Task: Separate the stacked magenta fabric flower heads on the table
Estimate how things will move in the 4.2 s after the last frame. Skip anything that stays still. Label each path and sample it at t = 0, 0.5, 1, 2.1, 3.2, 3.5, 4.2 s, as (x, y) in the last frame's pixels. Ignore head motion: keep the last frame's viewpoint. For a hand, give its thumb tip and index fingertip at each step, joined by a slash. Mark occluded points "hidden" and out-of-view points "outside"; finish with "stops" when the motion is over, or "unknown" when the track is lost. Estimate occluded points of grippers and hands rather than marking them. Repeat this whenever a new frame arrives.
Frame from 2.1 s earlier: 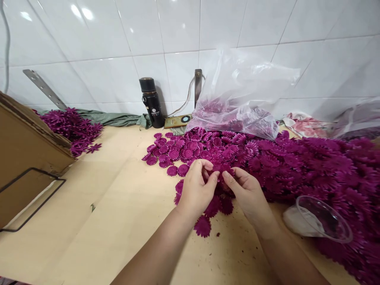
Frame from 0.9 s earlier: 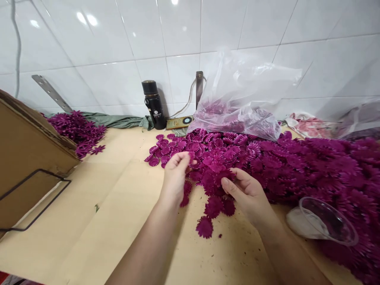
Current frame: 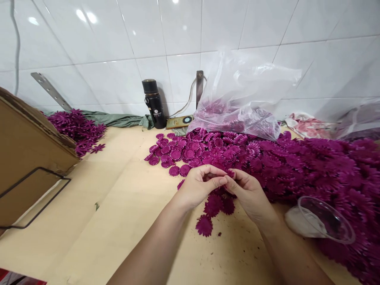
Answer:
stack of magenta fabric flower heads: (226, 175) (227, 176) (221, 180) (219, 170) (225, 175) (225, 176) (234, 175)
left hand: (229, 180)/(226, 176) (227, 175)/(224, 173) (193, 158)/(194, 162) (194, 170)/(197, 161) (231, 185)/(225, 187) (233, 187)/(222, 188) (211, 166)/(209, 160)
right hand: (223, 177)/(231, 187) (223, 178)/(232, 189) (216, 182)/(225, 191) (230, 171)/(226, 170) (228, 170)/(225, 169) (228, 172)/(225, 169) (234, 167)/(232, 168)

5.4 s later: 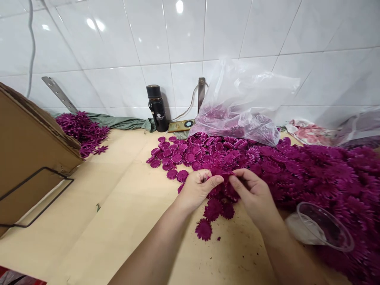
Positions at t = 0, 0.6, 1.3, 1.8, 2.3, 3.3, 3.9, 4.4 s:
left hand: (226, 175)/(205, 186) (214, 170)/(213, 177) (216, 175)/(216, 180) (220, 177)/(216, 178) (219, 179)/(225, 168) (219, 172)/(219, 177) (223, 180)/(226, 172) (214, 178)/(215, 182)
right hand: (227, 176)/(227, 179) (234, 172)/(242, 168) (222, 178)/(221, 178) (222, 177)/(221, 177) (224, 178)/(224, 183) (222, 177)/(222, 181) (226, 175)/(223, 181) (225, 174)/(224, 190)

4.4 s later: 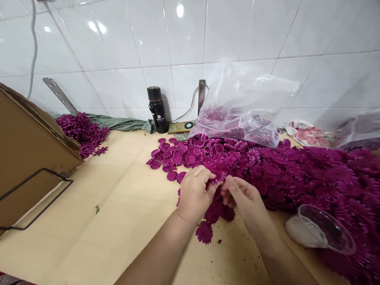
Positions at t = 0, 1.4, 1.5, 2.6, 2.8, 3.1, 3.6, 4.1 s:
stack of magenta fabric flower heads: (218, 178) (227, 178) (230, 180) (225, 179) (216, 179) (203, 166) (215, 176) (226, 181)
left hand: (215, 180)/(215, 184) (230, 186)/(231, 172) (231, 185)/(232, 174) (228, 178)/(231, 178) (209, 168)/(212, 174) (201, 160)/(200, 164) (224, 170)/(217, 179) (233, 180)/(228, 190)
right hand: (226, 176)/(225, 192) (228, 175)/(229, 188) (228, 176)/(231, 189) (226, 178)/(230, 193) (224, 186)/(231, 203) (229, 176)/(229, 173) (223, 178)/(221, 170) (230, 176)/(229, 180)

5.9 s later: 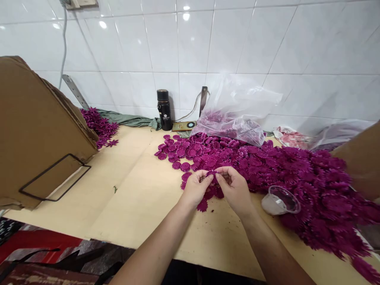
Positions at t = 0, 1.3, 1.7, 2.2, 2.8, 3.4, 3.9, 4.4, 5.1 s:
left hand: (218, 174)/(211, 179) (215, 178)/(207, 183) (210, 167)/(210, 181) (220, 176)/(212, 186) (205, 167)/(205, 181) (211, 178)/(205, 187) (210, 172)/(204, 183) stops
right hand: (216, 173)/(215, 173) (212, 168)/(210, 165) (208, 180)/(205, 175) (225, 152)/(225, 157) (206, 178)/(203, 176) (235, 149)/(236, 153) (208, 172)/(208, 170) (212, 166)/(213, 171) (211, 166)/(209, 164)

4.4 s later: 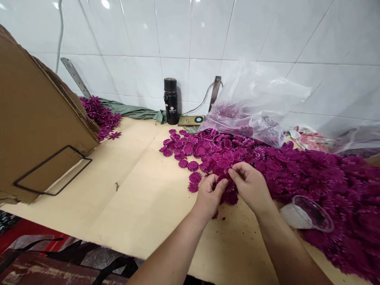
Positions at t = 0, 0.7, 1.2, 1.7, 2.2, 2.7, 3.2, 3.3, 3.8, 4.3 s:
left hand: (229, 177)/(218, 188) (226, 177)/(219, 186) (226, 176)/(216, 189) (228, 181)/(224, 189) (227, 176)/(216, 188) (232, 178)/(221, 188) (226, 178)/(226, 185) (224, 175)/(224, 180) (226, 179)/(225, 181) (224, 173)/(218, 184)
right hand: (227, 169)/(229, 175) (228, 169)/(224, 166) (223, 179)/(223, 182) (249, 147)/(250, 150) (224, 184)/(223, 183) (234, 167)/(234, 170) (240, 157)/(240, 150) (234, 165)/(230, 162) (232, 179)/(227, 177) (221, 184)/(219, 180)

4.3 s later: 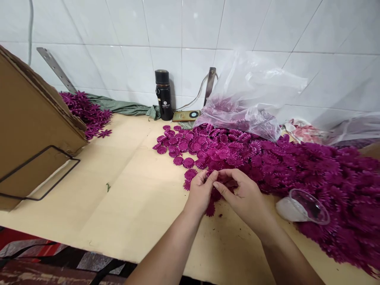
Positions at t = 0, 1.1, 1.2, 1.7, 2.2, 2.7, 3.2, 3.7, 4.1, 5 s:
left hand: (220, 170)/(214, 181) (226, 175)/(220, 178) (224, 173)/(217, 181) (225, 174)/(215, 186) (224, 177)/(216, 186) (222, 173)/(217, 178) (214, 169)/(209, 183) (223, 172)/(215, 180) (224, 173)/(218, 179) (223, 177)/(216, 183)
right hand: (217, 182)/(215, 177) (236, 152)/(232, 148) (228, 163)/(223, 162) (223, 177)/(222, 180) (241, 153)/(242, 158) (225, 172)/(222, 169) (215, 181)/(214, 182) (229, 155)/(230, 160) (236, 160)/(233, 155) (238, 153)/(240, 157)

